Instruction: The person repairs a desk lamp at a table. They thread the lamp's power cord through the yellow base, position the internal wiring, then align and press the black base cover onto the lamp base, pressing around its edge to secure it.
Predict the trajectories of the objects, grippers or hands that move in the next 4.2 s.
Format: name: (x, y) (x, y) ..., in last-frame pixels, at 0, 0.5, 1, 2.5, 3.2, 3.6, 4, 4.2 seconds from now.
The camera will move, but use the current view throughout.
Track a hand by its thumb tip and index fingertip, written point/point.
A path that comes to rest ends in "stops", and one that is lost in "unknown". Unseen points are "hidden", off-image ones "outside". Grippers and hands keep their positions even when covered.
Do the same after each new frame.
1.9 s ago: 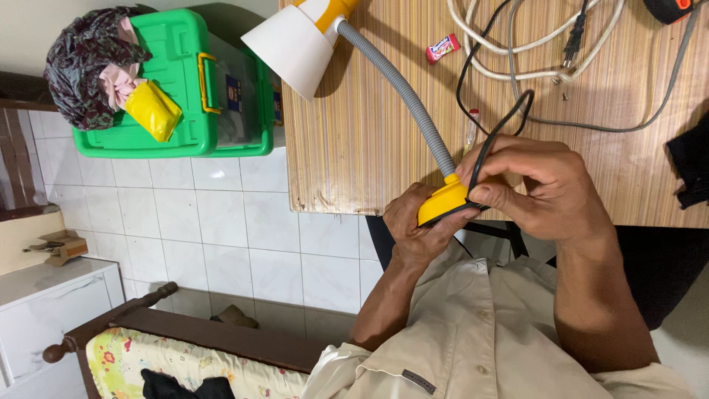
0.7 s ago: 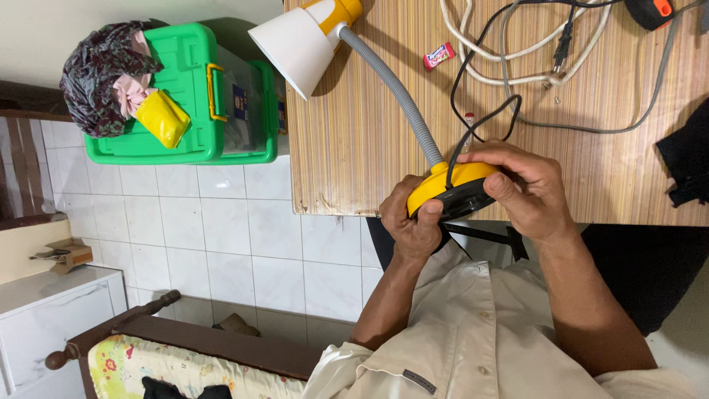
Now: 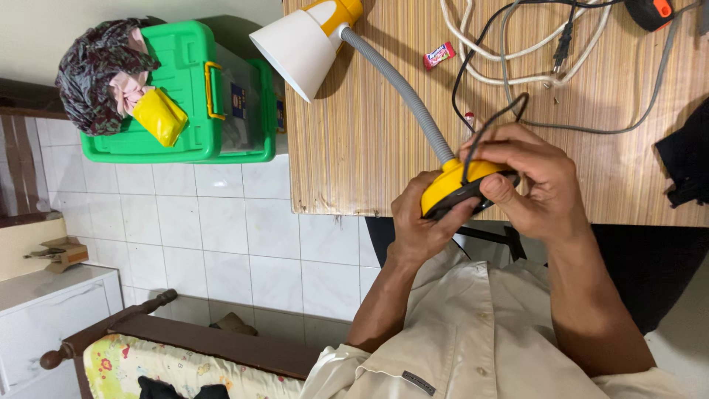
yellow and white gooseneck desk lamp: (403, 88) (403, 76) (407, 67) (413, 68) (420, 65) (424, 64) stops
round black lamp base cover: (466, 196) (461, 198) (485, 181) (497, 178) (485, 182) (482, 182) (489, 177) (485, 176)
black lamp power cord: (498, 114) (534, 115) (550, 91) (549, 85) (534, 92) (540, 93) (547, 101) (541, 98)
left hand: (473, 201)/(446, 174) (483, 204)/(452, 176) (479, 192)/(466, 182) (489, 189)/(470, 162) (505, 190)/(480, 158) (505, 179)/(476, 144) (500, 180)/(474, 151) (505, 178)/(478, 150)
right hand: (484, 183)/(475, 154) (502, 178)/(492, 182) (513, 160)/(501, 153) (506, 143)/(510, 136) (505, 164)/(507, 147) (511, 170)/(507, 154) (504, 171)/(501, 146) (503, 164)/(503, 153)

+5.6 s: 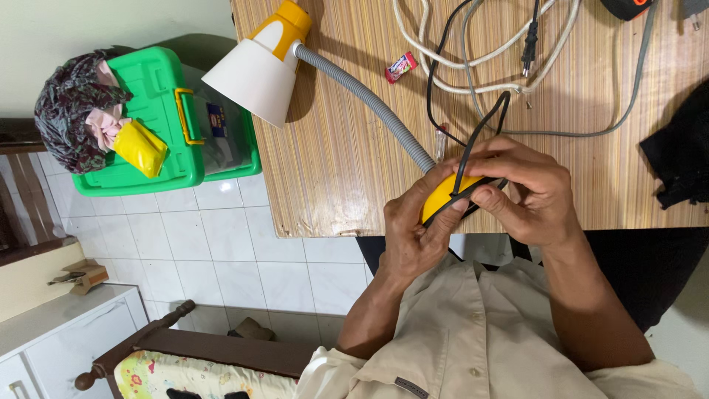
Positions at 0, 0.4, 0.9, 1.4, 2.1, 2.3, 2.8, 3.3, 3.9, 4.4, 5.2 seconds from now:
yellow and white gooseneck desk lamp: (370, 101) (371, 103) (368, 102) (361, 111) (359, 114) (356, 115) (360, 115) (359, 125) (351, 119) (338, 119) (340, 109)
round black lamp base cover: (465, 199) (469, 203) (476, 210) (485, 204) (491, 204) (490, 205) (489, 210) (486, 216) (484, 213) (476, 213) (466, 213)
black lamp power cord: (483, 122) (484, 122) (495, 131) (465, 108) (438, 115) (434, 113) (433, 119) (436, 136) (429, 138) (437, 150) (415, 137)
left hand: (464, 200)/(450, 162) (468, 198)/(453, 161) (462, 199)/(448, 163) (466, 218)/(441, 162) (446, 223)/(443, 189) (445, 221)/(441, 193) (445, 206)/(443, 185) (440, 220)/(431, 209) (429, 210)/(428, 188) (431, 206)/(423, 203) (432, 217)/(416, 204)
right hand: (471, 193)/(470, 170) (465, 193)/(463, 164) (479, 190)/(470, 163) (506, 197)/(527, 152) (514, 201)/(562, 153) (456, 261)/(556, 153) (427, 232)/(524, 185) (430, 245)/(516, 204) (435, 242)/(511, 207) (431, 247)/(497, 201) (427, 242)/(479, 193)

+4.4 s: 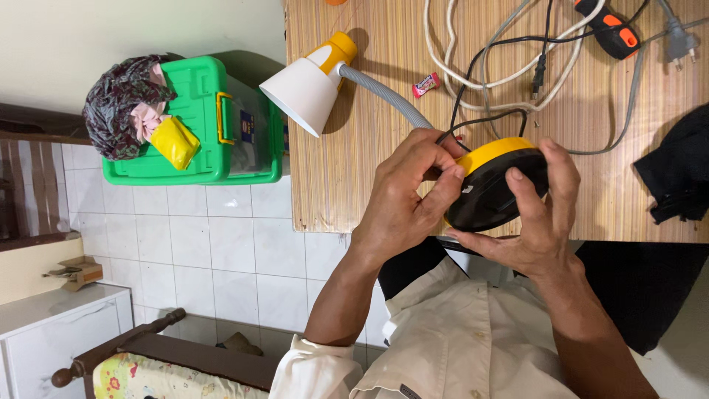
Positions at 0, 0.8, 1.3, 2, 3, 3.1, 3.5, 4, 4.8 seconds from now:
round black lamp base cover: (495, 190) (488, 184) (493, 183) (493, 183) (489, 184) (486, 185) (476, 184) (479, 183) (475, 172)
black lamp power cord: (471, 122) (452, 115) (443, 116) (445, 119) (443, 118) (441, 118) (432, 119) (443, 113) (431, 90)
left hand: (462, 168)/(454, 168) (459, 185)/(448, 169) (460, 186)/(416, 139) (480, 177)/(472, 143) (472, 171)/(466, 143) (470, 172)/(464, 143) (460, 174)/(453, 145) (419, 176)/(449, 142) (438, 180)/(433, 130)
right hand: (451, 226)/(515, 172) (447, 222)/(501, 165) (448, 223)/(507, 165) (451, 217)/(500, 161) (451, 229)/(495, 162) (455, 230)/(496, 161) (451, 234)/(500, 162) (446, 221)/(514, 154) (438, 220)/(510, 142)

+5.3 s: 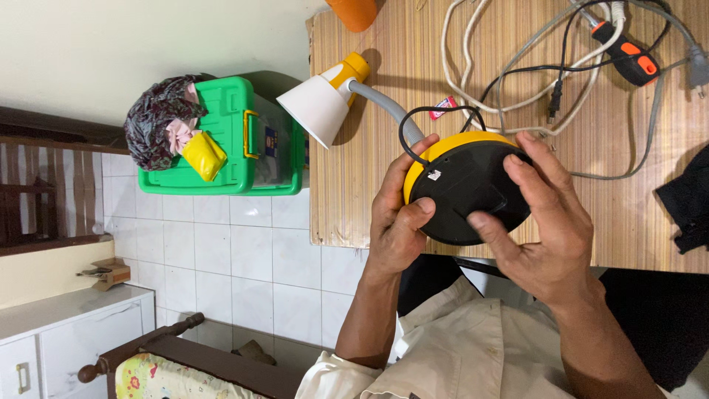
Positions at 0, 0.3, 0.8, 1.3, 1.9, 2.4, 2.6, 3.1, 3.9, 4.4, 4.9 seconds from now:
yellow and white gooseneck desk lamp: (390, 105) (386, 104) (382, 96) (389, 76) (397, 78) (404, 75) (399, 77) (387, 104) (373, 104) (371, 104) (369, 99)
round black lamp base cover: (471, 193) (468, 190) (503, 139) (528, 96) (552, 80) (571, 64) (542, 84) (478, 174) (470, 171) (500, 152) (483, 148)
black lamp power cord: (419, 110) (420, 105) (447, 36) outside outside outside outside (443, 51) (439, 41) (461, 30) (454, 25)
left hand: (431, 205)/(427, 141) (410, 210)/(430, 135) (424, 126)/(453, 63) (449, 80)/(473, 17) (513, 46)/outside outside (502, 45)/(517, 2) (401, 160)/(443, 92) (386, 159)/(439, 102) (417, 135)/(468, 64) (408, 144)/(457, 66)
right hand: (468, 216)/(511, 159) (445, 246)/(507, 154) (484, 218)/(538, 89) (520, 189)/(560, 45) (543, 181)/(575, 42) (560, 148)/(581, 40) (521, 181)/(560, 61) (457, 244)/(506, 152) (442, 250)/(499, 152) (463, 243)/(520, 133) (443, 236)/(498, 127)

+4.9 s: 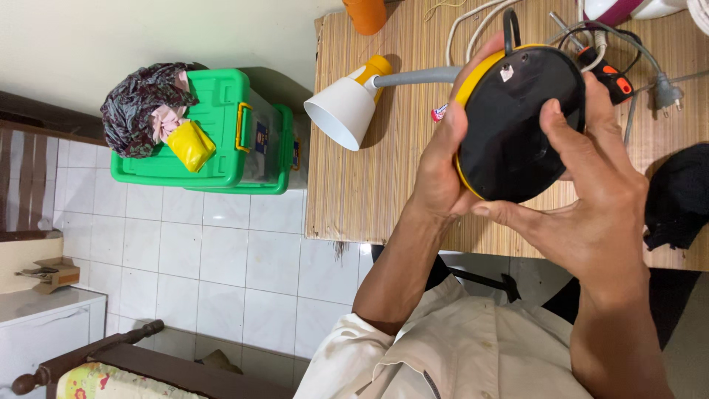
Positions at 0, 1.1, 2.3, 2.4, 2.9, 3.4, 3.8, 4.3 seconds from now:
yellow and white gooseneck desk lamp: (421, 76) (424, 97) (423, 129) (422, 129) (415, 130) stops
round black lamp base cover: (521, 125) (488, 192) (472, 228) (471, 227) (467, 218) (462, 226) stops
black lamp power cord: (510, 16) (487, 109) (502, 164) (501, 166) (494, 163) (491, 157) (514, 159) (507, 163)
left hand: (461, 114)/(496, 57) (483, 191)/(462, 150) (485, 227)/(470, 192) (485, 227)/(468, 192) (480, 222)/(461, 189) stops
right hand: (473, 207)/(537, 106) (484, 198)/(519, 151) (504, 203)/(501, 191) (503, 206)/(499, 192) (491, 197)/(485, 184) (466, 204)/(468, 194) (479, 208)/(484, 191) (469, 206)/(476, 195)

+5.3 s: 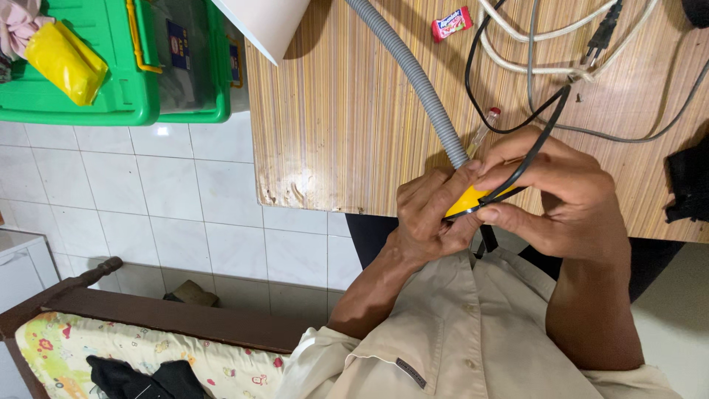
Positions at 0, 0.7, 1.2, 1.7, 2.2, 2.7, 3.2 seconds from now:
yellow and white gooseneck desk lamp: (412, 69) (409, 71) (421, 89) (469, 110) (472, 109) (474, 115) (488, 108)
round black lamp base cover: (476, 207) (481, 208) (504, 231) (525, 252) (513, 245) (518, 240) (541, 230)
black lamp power cord: (545, 133) (528, 137) (521, 134) (541, 135) (506, 111) (513, 84) (567, 47)
left hand: (490, 202)/(471, 160) (488, 205)/(468, 166) (490, 228)/(467, 191) (531, 256)/(480, 217) (525, 261)/(484, 219) (529, 262)/(491, 209) (516, 280)/(500, 226)
right hand: (480, 218)/(484, 180) (498, 202)/(489, 163) (535, 223)/(518, 176) (563, 236)/(555, 188) (561, 249)/(557, 203) (538, 276)/(571, 204) (567, 284)/(604, 208)

